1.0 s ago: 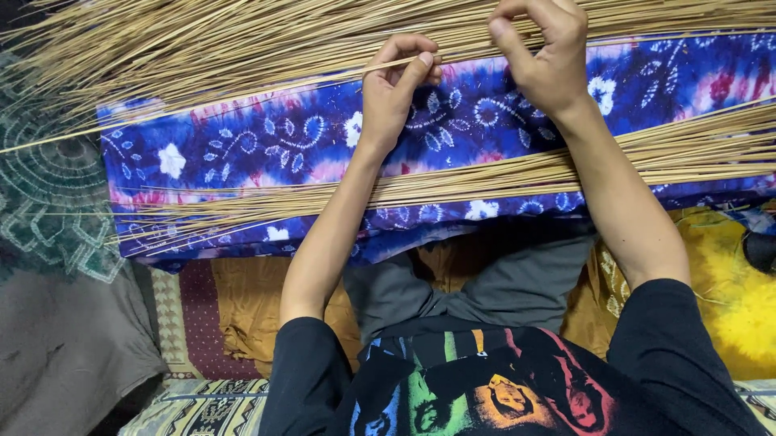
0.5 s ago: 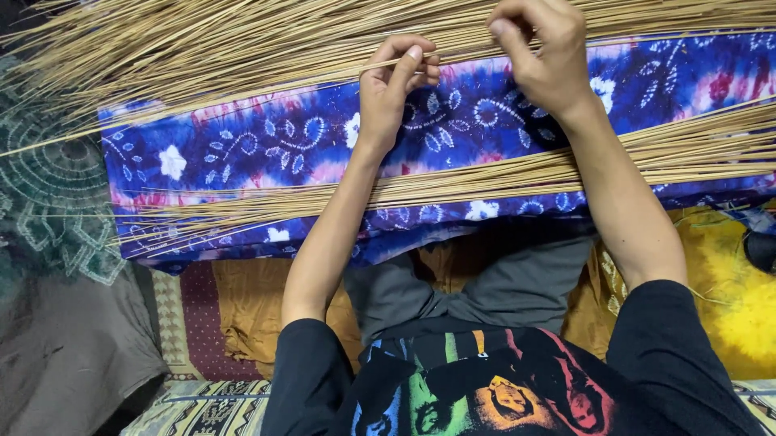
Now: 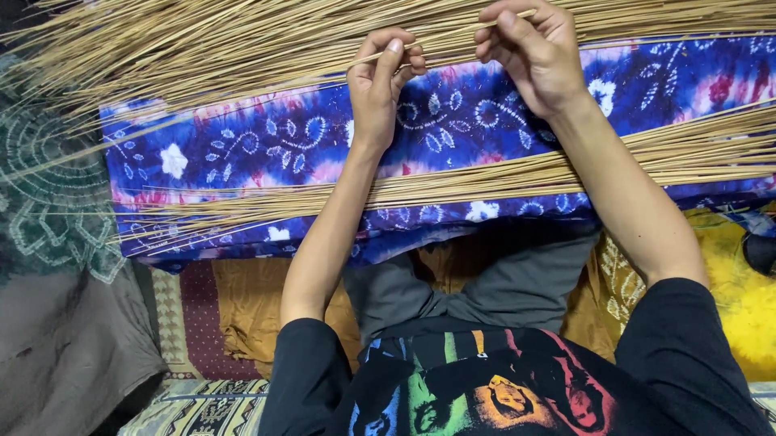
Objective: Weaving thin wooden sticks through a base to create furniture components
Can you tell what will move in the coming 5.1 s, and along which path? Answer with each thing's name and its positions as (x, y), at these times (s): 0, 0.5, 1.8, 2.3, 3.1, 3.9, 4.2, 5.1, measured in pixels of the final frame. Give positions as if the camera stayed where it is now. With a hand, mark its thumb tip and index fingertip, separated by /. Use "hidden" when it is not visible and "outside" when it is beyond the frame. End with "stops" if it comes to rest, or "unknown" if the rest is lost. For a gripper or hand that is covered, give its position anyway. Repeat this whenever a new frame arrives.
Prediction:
left hand: (398, 45)/(411, 38) (409, 52)/(417, 40) (426, 61)/(429, 58) (428, 55)/(436, 61) (426, 54)/(429, 49) (420, 50)/(430, 47) (408, 46)/(420, 43) (431, 60)/(435, 57)
right hand: (501, 19)/(488, 12) (489, 23)/(472, 25) (487, 25)/(469, 27) (484, 27)/(463, 32) (493, 19)/(471, 27) (479, 40)/(468, 29) (506, 16)/(495, 8) (472, 46)/(460, 35)

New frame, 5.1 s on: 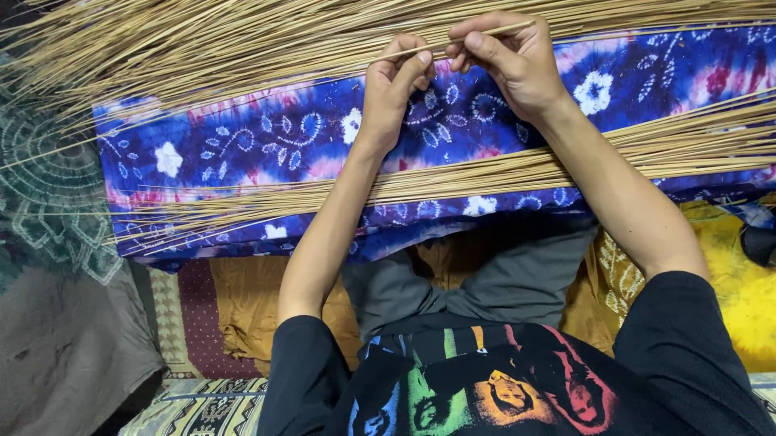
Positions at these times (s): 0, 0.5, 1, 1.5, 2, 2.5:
left hand: (427, 57)/(430, 54) (400, 43)/(406, 32) (400, 45)/(407, 34) (406, 48)/(412, 37) (430, 60)/(437, 59) (431, 66)/(437, 64)
right hand: (467, 43)/(456, 31) (512, 2)/(502, 0) (493, 23)/(484, 16) (484, 29)/(477, 20) (475, 36)/(469, 28) (484, 31)/(471, 25)

